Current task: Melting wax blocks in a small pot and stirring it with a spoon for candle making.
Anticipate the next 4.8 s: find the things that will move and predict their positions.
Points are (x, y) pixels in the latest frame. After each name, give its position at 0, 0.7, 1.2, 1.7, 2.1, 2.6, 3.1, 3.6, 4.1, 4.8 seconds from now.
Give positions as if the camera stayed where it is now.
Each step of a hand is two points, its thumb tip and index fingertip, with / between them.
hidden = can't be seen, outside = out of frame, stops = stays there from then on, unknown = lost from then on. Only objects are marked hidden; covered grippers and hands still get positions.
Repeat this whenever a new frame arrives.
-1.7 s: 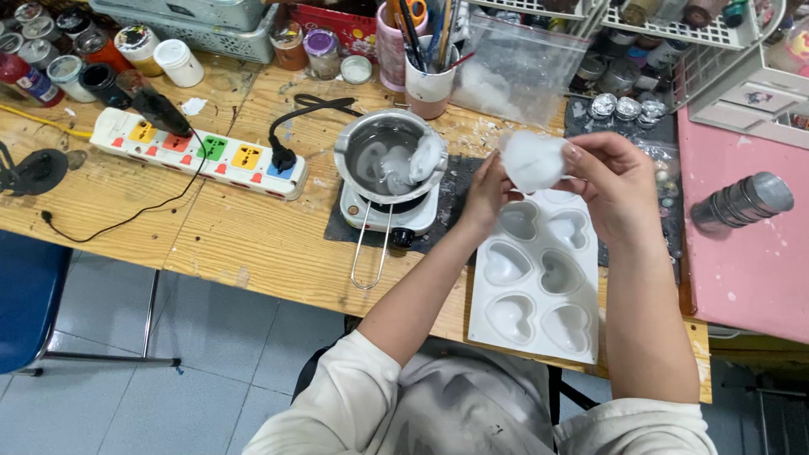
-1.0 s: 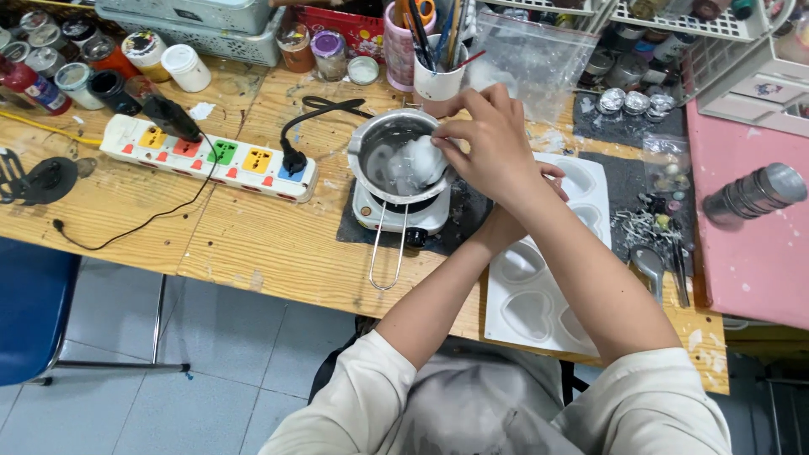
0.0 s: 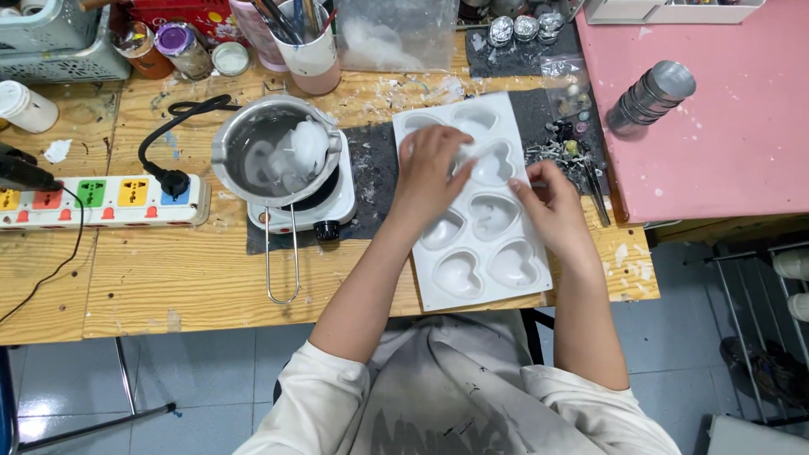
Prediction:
white silicone heart mold: (470, 202) (474, 158) (464, 162) (467, 167) (460, 172) (460, 172) (460, 172) (460, 172) (469, 164) (466, 158)
left hand: (472, 166)/(468, 141) (423, 140)/(406, 109) (419, 143)/(406, 139) (455, 161)/(449, 133) (465, 170)/(468, 149) (486, 191)/(487, 179) (483, 187)/(481, 181) (446, 227)/(454, 205) (485, 229)/(485, 204) (489, 180)/(489, 151)
right hand: (512, 184)/(522, 184) (519, 153)/(530, 142) (498, 186)/(513, 165) (472, 251)/(477, 249) (477, 201)/(472, 200) (308, 162)/(300, 153) (316, 165)/(305, 151) (426, 149)/(416, 133) (522, 215)/(534, 210) (506, 163)/(505, 161)

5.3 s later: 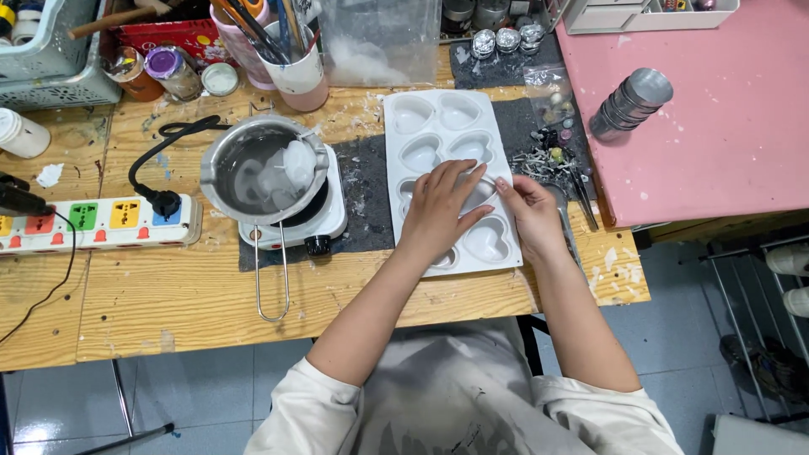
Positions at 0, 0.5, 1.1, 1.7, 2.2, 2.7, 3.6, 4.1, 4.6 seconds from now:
thin translucent wax piece with wick tab: (480, 192) (480, 190) (462, 171) (475, 191) (474, 194) (477, 194) (481, 187) (491, 185) (493, 185)
left hand: (490, 212)/(483, 167) (473, 208)/(473, 195) (453, 163)/(449, 160) (471, 197)/(471, 179) (465, 181)/(468, 186) (470, 185)/(470, 182) (467, 179)/(470, 185) (478, 202)/(481, 190) (474, 206)/(474, 210)
right hand: (501, 186)/(498, 182) (501, 185)/(502, 181) (498, 188)/(507, 176) (494, 191)/(491, 188) (486, 196)/(494, 176) (485, 195)/(490, 179) (502, 184)/(506, 163) (512, 179)/(509, 171) (519, 175)/(515, 169)

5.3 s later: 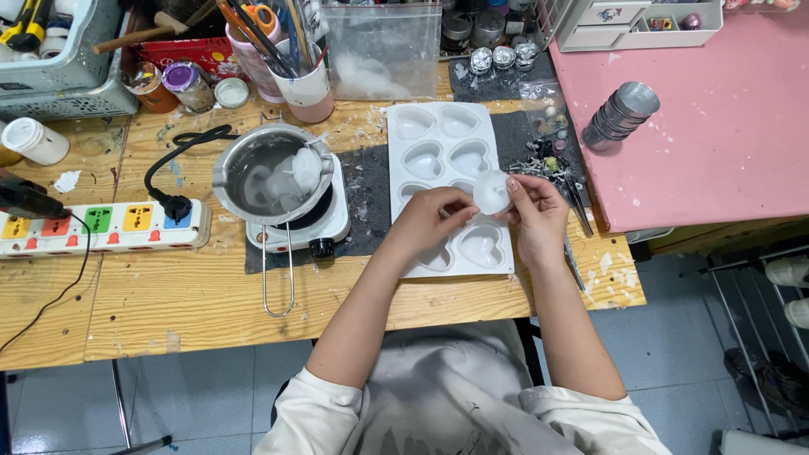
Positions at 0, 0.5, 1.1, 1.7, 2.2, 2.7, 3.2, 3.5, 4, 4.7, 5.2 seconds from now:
thin translucent wax piece with wick tab: (493, 192) (505, 181) (295, 154) (301, 171) (312, 168) (312, 168) (312, 168) (312, 168) (312, 168) hidden hidden
metal spoon: (573, 265) (573, 265) (573, 265) (573, 265) (573, 265) (573, 265) (580, 229) (567, 226) (408, 207) (116, 269) (156, 236)
left hand: (477, 213)/(474, 209) (453, 204)/(452, 198) (242, 165)/(239, 190) (264, 163)/(262, 159) (279, 152)/(268, 156) (284, 169)/(274, 164) (285, 159)/(268, 169) (269, 172)/(270, 159) (232, 256)/(227, 246) (298, 276)/(330, 264) (302, 278)/(328, 265)
right hand: (513, 183)/(512, 179) (526, 178)/(524, 174) (293, 145)/(298, 138) (311, 193)/(294, 185) (380, 208)/(372, 202) (532, 230)/(544, 216) (575, 236)/(587, 232) (573, 234)/(582, 222) (501, 170)/(491, 176) (310, 204)/(288, 196) (293, 175)/(293, 169)

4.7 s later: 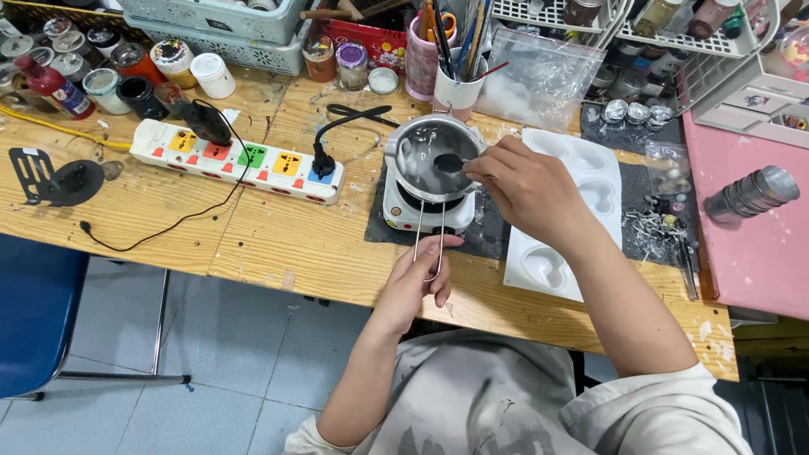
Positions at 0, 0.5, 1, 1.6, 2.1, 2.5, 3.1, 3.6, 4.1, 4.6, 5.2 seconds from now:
metal spoon: (468, 167) (466, 156) (488, 145) (485, 153) (485, 150) (488, 150) (489, 161) (463, 175) (472, 176) (484, 158) (503, 158)
left hand: (435, 245)/(461, 244) (438, 249)/(459, 245) (437, 249)/(459, 245) (439, 247)/(459, 245) (437, 248)/(458, 245) (436, 248)/(456, 242) (437, 248)/(457, 244) (436, 247)/(457, 244) (436, 248)/(457, 244) (389, 235)/(438, 256) (455, 241)/(431, 244)
right hand: (482, 184)/(472, 171) (470, 156)/(473, 151) (510, 133)/(509, 140) (485, 145)/(483, 148) (486, 143)/(484, 143) (501, 138)/(498, 144) (495, 158)/(495, 158) (472, 184)/(469, 178) (477, 178)/(479, 176) (499, 149)/(496, 155) (532, 151)/(522, 156)

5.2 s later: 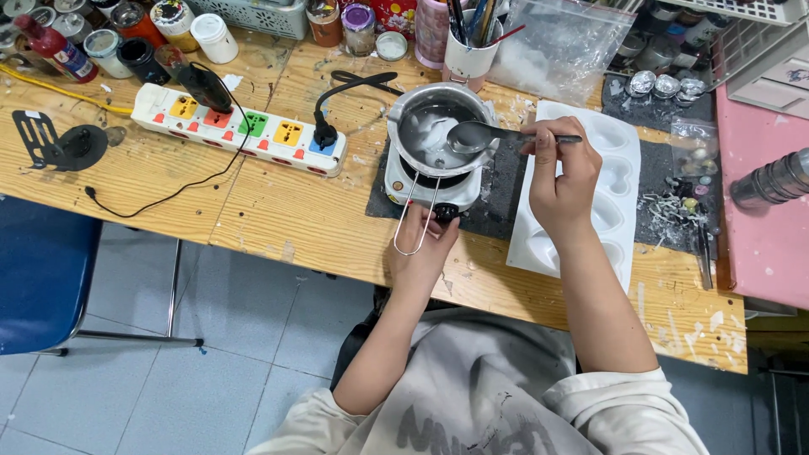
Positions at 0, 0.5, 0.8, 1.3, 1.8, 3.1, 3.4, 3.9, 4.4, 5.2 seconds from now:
metal spoon: (509, 135) (498, 112) (490, 126) (465, 134) (485, 116) (493, 122) (495, 120) (492, 136) (502, 130) (492, 152)
left hand: (458, 223)/(433, 225) (426, 225)/(432, 238) (404, 225)/(428, 226) (427, 237)/(438, 232) stops
right hand: (542, 129)/(531, 134) (507, 124)/(506, 118) (507, 114)/(503, 117) (475, 133)/(475, 134) (493, 117)/(490, 114) (521, 107)/(508, 115) (532, 108)/(522, 114) (535, 111)/(518, 123) (542, 121)/(532, 123) (531, 142)/(517, 147)

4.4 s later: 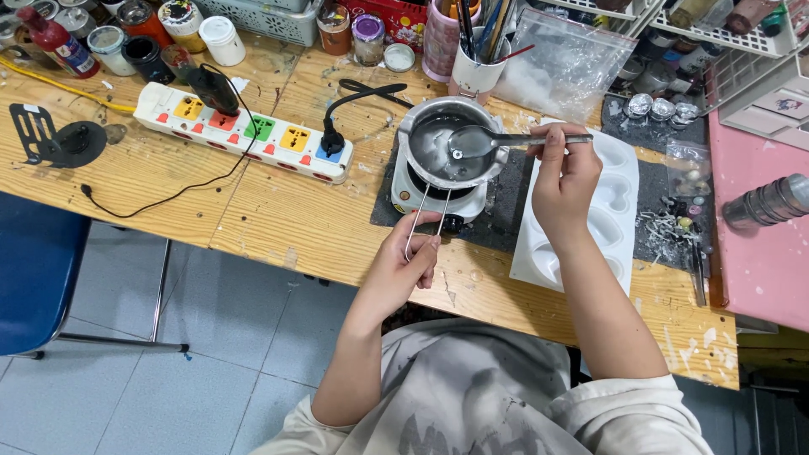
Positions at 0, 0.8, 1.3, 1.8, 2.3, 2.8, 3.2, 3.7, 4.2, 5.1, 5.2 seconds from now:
metal spoon: (512, 139) (502, 161) (507, 161) (736, 214) (712, 193) (496, 142) (499, 148) (476, 162) (489, 160) (490, 168) (495, 169)
small steel pot with wire handle: (453, 142) (453, 142) (457, 142) (473, 138) (462, 137) stops
right hand: (552, 132)/(541, 134) (541, 152)/(527, 156) (553, 143)/(533, 152) (781, 237)/(769, 232) (768, 223)/(754, 222) (517, 156)/(513, 150) (532, 146)/(525, 148) (497, 165)/(491, 163) (526, 151)/(514, 152) (504, 163)/(499, 166) (504, 164)/(498, 165)

